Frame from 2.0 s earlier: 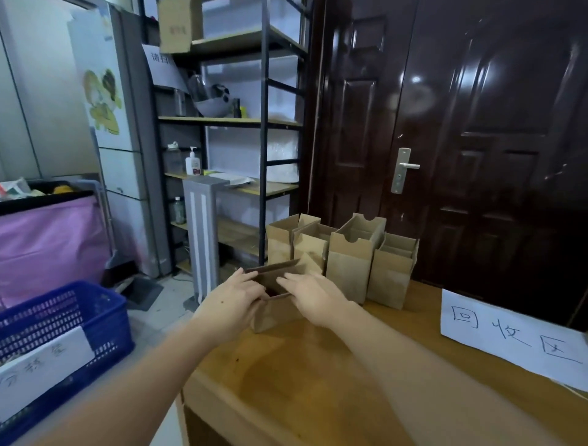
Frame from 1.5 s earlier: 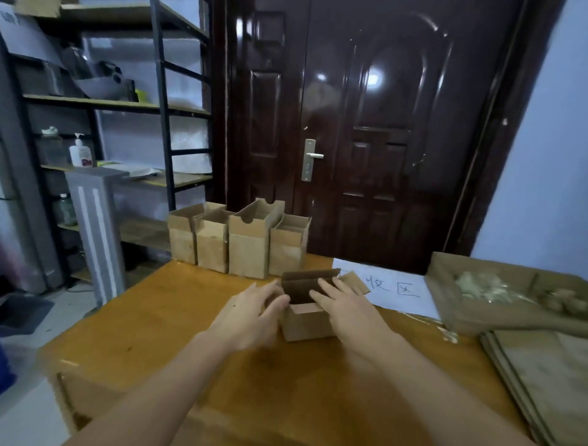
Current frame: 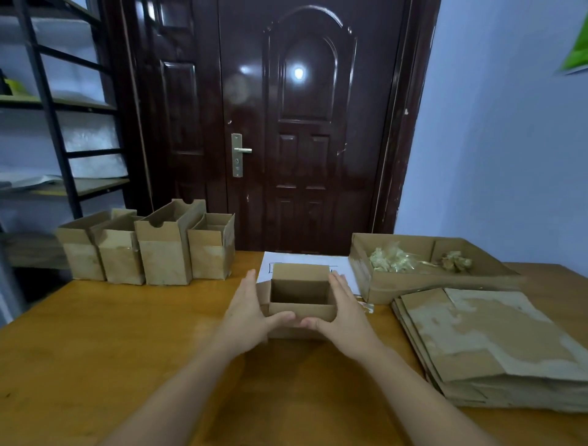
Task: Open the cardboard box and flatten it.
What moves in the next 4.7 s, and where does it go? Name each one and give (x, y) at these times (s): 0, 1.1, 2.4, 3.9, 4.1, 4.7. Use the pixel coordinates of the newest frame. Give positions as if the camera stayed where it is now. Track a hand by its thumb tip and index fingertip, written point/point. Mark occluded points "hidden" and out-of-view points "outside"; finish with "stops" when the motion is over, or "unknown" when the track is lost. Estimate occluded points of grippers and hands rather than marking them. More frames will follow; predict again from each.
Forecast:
small brown cardboard box: (300, 305) (292, 293) (307, 342) stops
strip of clear packing tape: hidden (302, 247) (307, 313) stops
left hand: (298, 313)/(256, 267) (284, 317)/(250, 250) (312, 375)/(303, 324) (323, 357)/(309, 325) (315, 350)/(309, 327) (315, 358)/(305, 329)
right hand: (300, 316)/(330, 267) (329, 282)/(327, 263) (315, 382)/(317, 330) (334, 364)/(317, 321) (327, 365)/(315, 324) (325, 364)/(315, 325)

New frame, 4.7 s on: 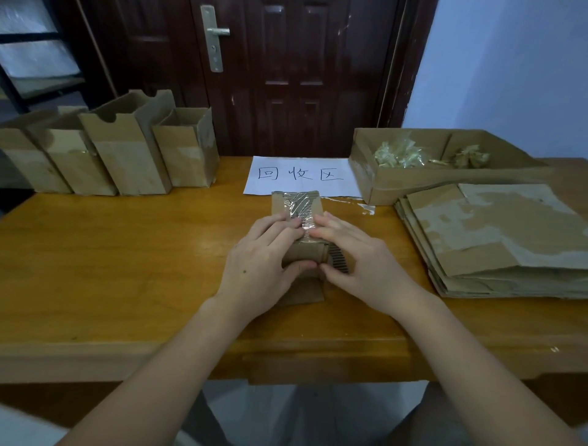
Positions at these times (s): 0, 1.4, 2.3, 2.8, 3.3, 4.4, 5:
left hand: (310, 260)/(298, 231) (306, 261)/(300, 226) (308, 269)/(298, 224) (304, 271)/(299, 223) (303, 270)/(297, 221) (306, 268)/(296, 224) (300, 271)/(296, 222)
right hand: (321, 265)/(309, 225) (318, 268)/(308, 224) (315, 259)/(311, 261) (313, 265)/(302, 254) (313, 257)/(308, 259) stops

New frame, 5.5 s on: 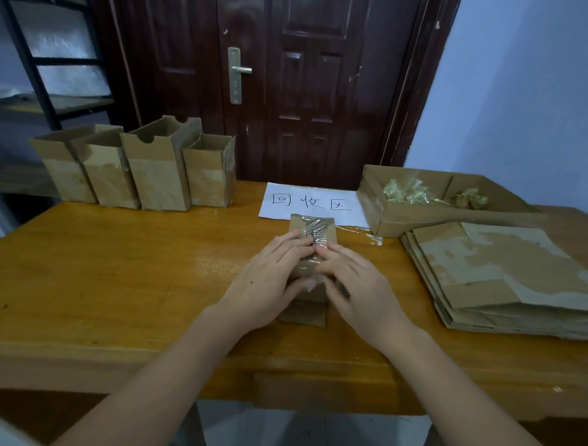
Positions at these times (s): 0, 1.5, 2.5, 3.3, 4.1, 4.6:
small brown cardboard box: (309, 267) (305, 271) (306, 271) (315, 262) (316, 264) (321, 263)
strip of clear packing tape: (315, 237) (310, 244) (311, 236) (314, 230) (323, 232) (331, 238)
left hand: (313, 278)/(315, 245) (296, 262)/(304, 252) (306, 254)/(309, 245) (316, 274)/(298, 227) (305, 271)/(300, 247) (311, 268)/(303, 247)
right hand: (325, 281)/(316, 269) (324, 255)/(321, 253) (319, 258)/(311, 242) (317, 241)/(318, 246) (324, 220)/(327, 227) (313, 232)/(315, 233)

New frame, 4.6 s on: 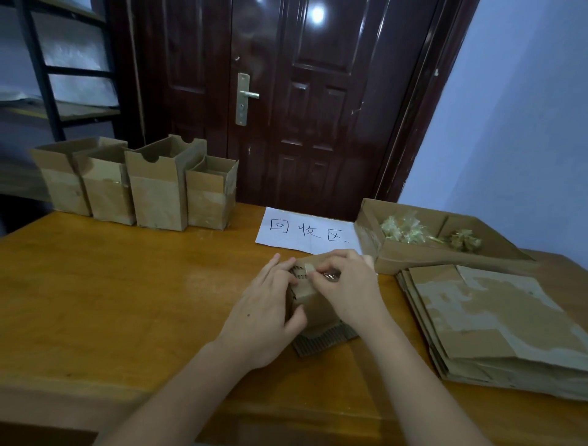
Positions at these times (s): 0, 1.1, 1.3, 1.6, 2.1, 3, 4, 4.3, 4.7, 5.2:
small brown cardboard box: (317, 302) (318, 303) (322, 299) (324, 300) (317, 301) (315, 297) (312, 296) (313, 294) (310, 294) (304, 295)
strip of clear packing tape: (329, 275) (329, 266) (343, 259) (335, 266) (336, 265) (345, 266) (347, 278) (349, 279) (346, 281) (359, 294)
left hand: (307, 306)/(300, 283) (314, 307)/(302, 286) (315, 302)/(301, 279) (318, 298)/(312, 270) (325, 289)/(308, 271) (336, 292)/(320, 267) (336, 294)/(319, 264) (335, 295)/(320, 264) (334, 293)/(319, 265) (331, 298)/(320, 263)
right hand: (311, 267)/(312, 268) (322, 263)/(322, 273) (343, 250)/(342, 255) (326, 262)/(330, 255) (331, 261)/(327, 265) (342, 267)/(347, 263) (347, 279)/(349, 271) (347, 279)/(348, 269) (345, 278)/(342, 272) (355, 293)/(359, 287)

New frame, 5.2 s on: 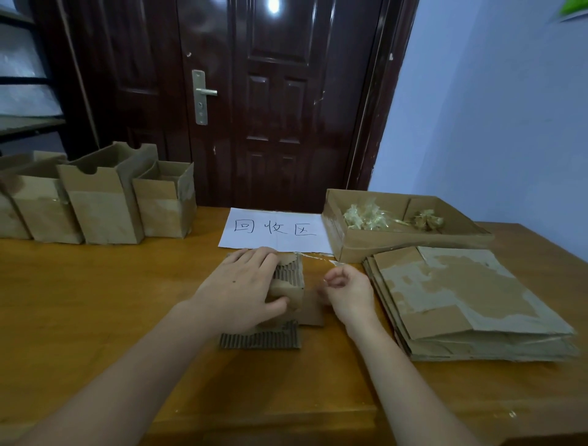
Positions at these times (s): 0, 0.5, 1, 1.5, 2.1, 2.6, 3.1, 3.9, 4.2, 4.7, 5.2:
small brown cardboard box: (266, 296) (270, 296) (269, 296) (268, 297) (264, 302) (263, 300) (262, 295) (256, 288) (259, 287) (266, 286) (273, 288)
strip of clear packing tape: (324, 287) (360, 211) (359, 216) hidden hidden hidden hidden hidden hidden hidden hidden
left hand: (292, 296)/(281, 260) (294, 297)/(287, 255) (295, 295)/(285, 258) (292, 292)/(283, 254) (255, 300)/(261, 268) (254, 302)/(262, 276) (263, 306)/(256, 249) (235, 271)/(233, 249) (249, 269)/(238, 238) (248, 269)/(237, 238) (275, 307)/(254, 242)
right hand: (321, 286)/(324, 279) (374, 212)/(362, 208) (371, 219)/(363, 209) (289, 264)/(288, 222) (286, 298)/(275, 259) (289, 319)/(271, 294) (258, 322)/(269, 242) (253, 319)/(267, 244) (244, 323)/(252, 264) (295, 299)/(305, 253) (294, 273)/(310, 246)

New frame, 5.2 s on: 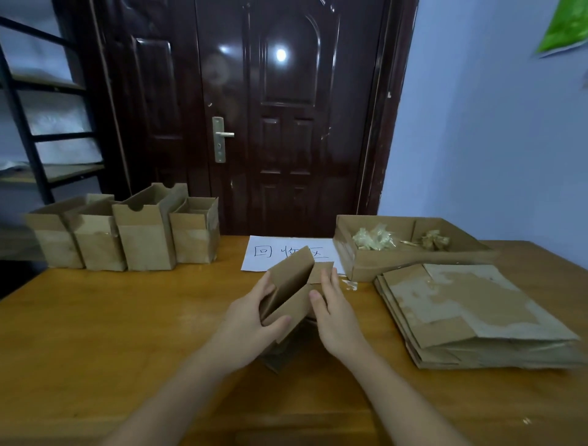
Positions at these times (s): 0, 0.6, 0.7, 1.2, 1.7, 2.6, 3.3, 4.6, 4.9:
small brown cardboard box: (292, 302) (310, 320) (312, 315) (295, 298) (290, 322) (283, 331) (281, 325) (415, 266) (448, 296)
left hand: (295, 317)/(276, 261) (322, 329)/(314, 294) (310, 300)/(304, 279) (275, 281)/(270, 287) (283, 307)/(265, 279) (284, 317)/(275, 293) (265, 324)/(257, 297) (421, 276)/(385, 250) (448, 303)/(422, 287)
right hand: (310, 288)/(323, 265) (322, 285)/(317, 294) (327, 283)/(316, 288) (328, 277)/(329, 247) (303, 328)/(305, 282) (283, 325)/(284, 301) (291, 338)/(311, 332) (434, 270)/(442, 244) (468, 299)/(473, 279)

